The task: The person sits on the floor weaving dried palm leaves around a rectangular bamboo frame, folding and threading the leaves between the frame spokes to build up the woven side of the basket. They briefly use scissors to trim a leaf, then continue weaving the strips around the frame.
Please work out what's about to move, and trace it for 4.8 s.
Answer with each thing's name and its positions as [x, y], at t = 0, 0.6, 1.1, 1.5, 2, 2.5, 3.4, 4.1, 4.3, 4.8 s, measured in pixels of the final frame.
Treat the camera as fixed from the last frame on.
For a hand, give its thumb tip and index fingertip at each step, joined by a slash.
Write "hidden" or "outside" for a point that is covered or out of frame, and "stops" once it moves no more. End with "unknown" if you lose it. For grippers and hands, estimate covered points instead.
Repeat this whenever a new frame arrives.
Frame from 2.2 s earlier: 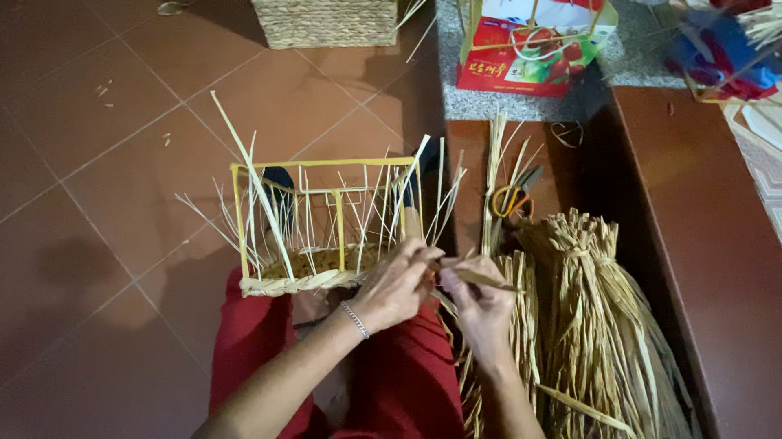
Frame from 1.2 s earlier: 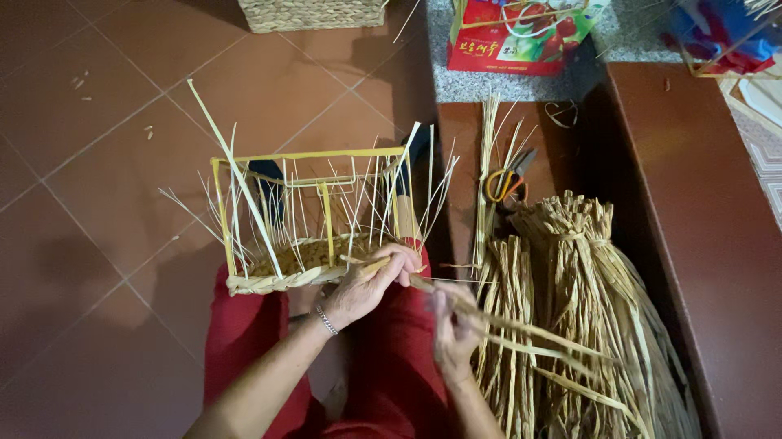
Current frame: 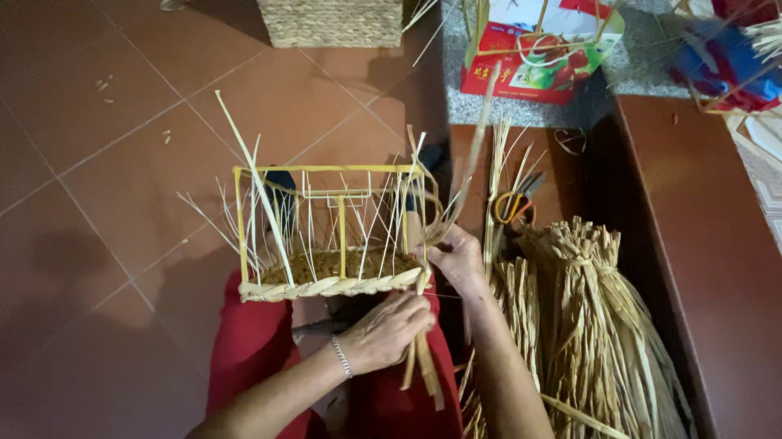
partly woven basket with yellow rectangular frame: [334, 232] [331, 232] [331, 231] [325, 239] [300, 254] [306, 227] [320, 227] stops
large black scissors: hidden hidden hidden hidden hidden hidden hidden [337, 337] [406, 372] [472, 394]
thin dried leaf strands: [446, 213] [408, 210] [394, 241] [320, 299] [284, 302] [295, 277] [274, 285] [296, 276] stops
left hand: [420, 327]/[430, 321] [416, 247]/[389, 211] [395, 275]/[396, 254] [341, 289]/[351, 312] [264, 284]/[281, 304] [293, 266]/[312, 294] [262, 297]/[281, 308] [150, 313]/[113, 302] [225, 372]/[202, 353] [394, 331]/[389, 293]
right hand: [418, 246]/[422, 234] [429, 245]/[416, 247] [420, 251]/[422, 239] [411, 260]/[424, 255] [375, 306]/[390, 294] [467, 348]/[470, 343] [331, 337]/[337, 324] [327, 341]/[349, 317] [398, 393]/[404, 342] [469, 419]/[477, 395]

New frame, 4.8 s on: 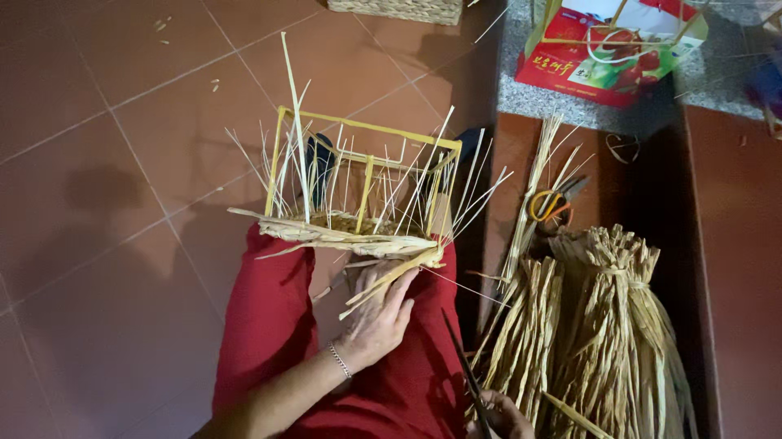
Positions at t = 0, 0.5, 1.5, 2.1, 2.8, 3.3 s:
large black scissors: [472, 384] [463, 361] [488, 370] [538, 355] [509, 318] [498, 300]
thin dried leaf strands: [332, 234] [342, 215] stops
left hand: [407, 309]/[409, 271] [408, 276]/[395, 241] [415, 305]/[423, 304] [439, 286]/[447, 290] [430, 305]/[434, 304] [431, 305]/[434, 308]
right hand: [466, 407]/[476, 387] [442, 376]/[480, 350] [470, 386]/[503, 353] [551, 388]/[540, 355] [505, 333]/[496, 310] [477, 314]/[474, 298]

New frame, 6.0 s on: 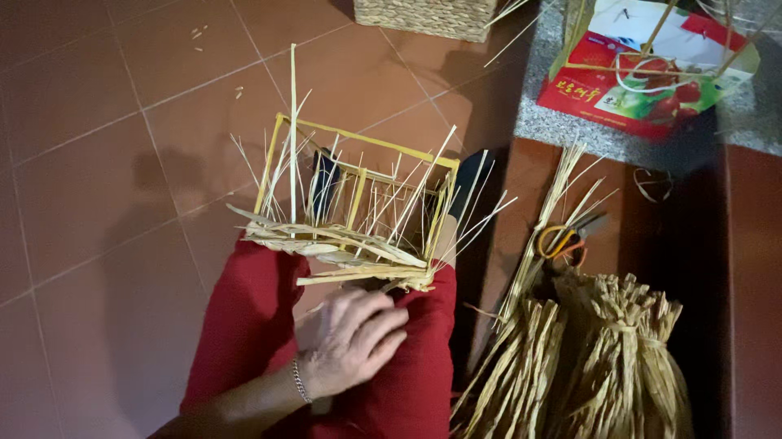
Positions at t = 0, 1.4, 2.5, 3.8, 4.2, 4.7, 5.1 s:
partly woven basket with yellow rectangular frame: [352, 205] [362, 217] [363, 214] [343, 221] [334, 216] [340, 218] [340, 220]
thin dried leaf strands: [336, 234] [321, 270] [338, 273] [336, 324] stops
long dried leaf strips: hidden hidden hidden hidden [548, 351] [537, 350] [486, 352]
left hand: [404, 338]/[399, 313] [395, 282]/[397, 257] [417, 262]/[408, 263] [347, 277]/[353, 270] [343, 273]/[345, 261] [364, 286]/[368, 272] [467, 350]/[471, 334]
right hand: [680, 398]/[709, 392] [433, 280]/[432, 277] [437, 286]/[436, 286] [402, 278]/[409, 274] [551, 328]/[550, 340] [543, 347]/[545, 346] [490, 366]/[491, 360]

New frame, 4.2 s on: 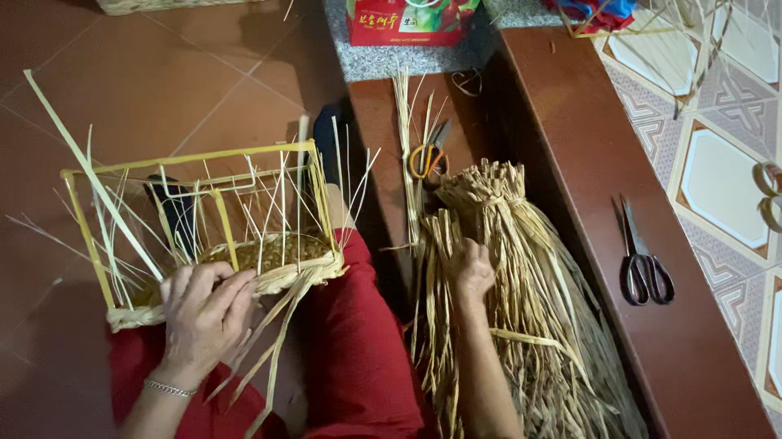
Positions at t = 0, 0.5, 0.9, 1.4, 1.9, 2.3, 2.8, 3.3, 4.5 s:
partly woven basket with yellow rectangular frame: [210, 234] [216, 232] [217, 233] [217, 233] [217, 233] [217, 233] [217, 233] [217, 233] [241, 219]
long dried leaf strips: [459, 250] [452, 253] [416, 278] [388, 298] [282, 360] [312, 367] [346, 337] outside [226, 301]
left hand: [254, 286]/[250, 273] [281, 284]/[278, 270] [401, 285]/[398, 271] [363, 279]/[373, 277] [110, 348]/[134, 330] [284, 374]/[286, 354] [327, 314]/[337, 307] outside [325, 261]/[319, 259]
right hand: [454, 231]/[457, 240] [454, 249]/[455, 247] [424, 287]/[423, 282] [408, 308]/[398, 309] [387, 361]/[392, 339] [429, 363]/[424, 364] [368, 371]/[386, 357] [483, 351]/[490, 332] [344, 270]/[343, 263]

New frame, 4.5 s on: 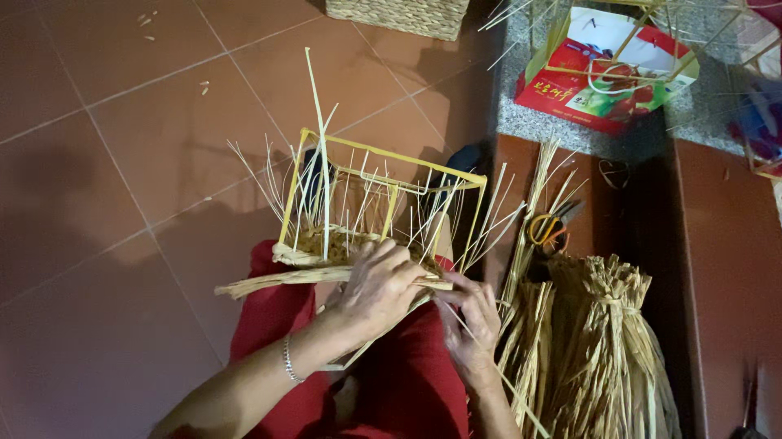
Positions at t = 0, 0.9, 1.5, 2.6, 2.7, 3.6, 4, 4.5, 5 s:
long dried leaf strips: [330, 277] [309, 279] [364, 229] [340, 236] [328, 276] [307, 261] [307, 275] [318, 265] [302, 269]
left hand: [423, 282]/[419, 278] [349, 336]/[354, 326] [327, 199]/[352, 219] [402, 312]/[403, 297] [393, 295]/[396, 262] [375, 273]/[388, 227] [408, 275]/[401, 271] [400, 276]/[407, 275] [359, 269]/[361, 259]
right hand: [437, 297]/[441, 292] [436, 270]/[418, 257] [431, 273]/[429, 275] [414, 272]/[411, 261] [417, 274]/[415, 256] [421, 275]/[427, 269] [422, 298]/[425, 289] [429, 274]/[429, 269] [424, 258]/[435, 250]

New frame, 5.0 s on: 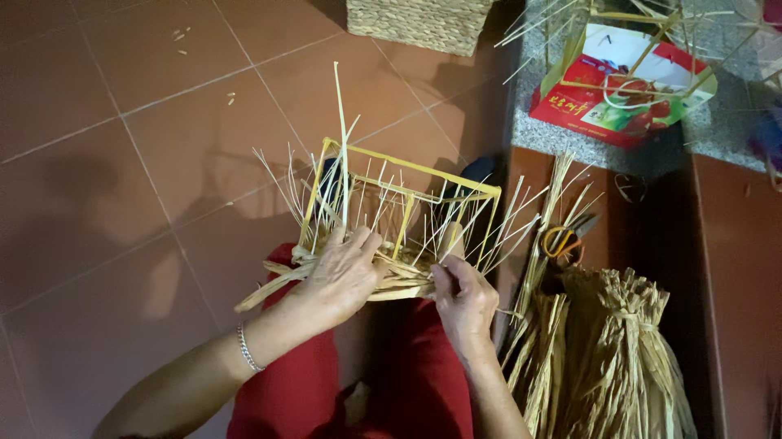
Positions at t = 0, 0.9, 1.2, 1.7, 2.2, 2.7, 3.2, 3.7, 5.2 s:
long dried leaf strips: [318, 273] [331, 267] [312, 270] [333, 274] [340, 270] [339, 254] [326, 259] [320, 278] [323, 280]
left hand: [373, 275]/[375, 265] [390, 309]/[401, 289] [353, 295]/[351, 294] [390, 340]/[405, 315] [414, 271]/[412, 269] [387, 241]/[392, 249] [399, 287]/[411, 260] [399, 261]/[402, 230] [355, 318]/[352, 286]
right hand: [437, 266]/[448, 258] [435, 273]/[423, 263] [433, 286]/[418, 267] [422, 283]/[430, 283] [425, 286]/[435, 282] [424, 274]/[430, 273] [423, 271]/[414, 266] [414, 265]/[415, 267] [419, 261]/[440, 241]

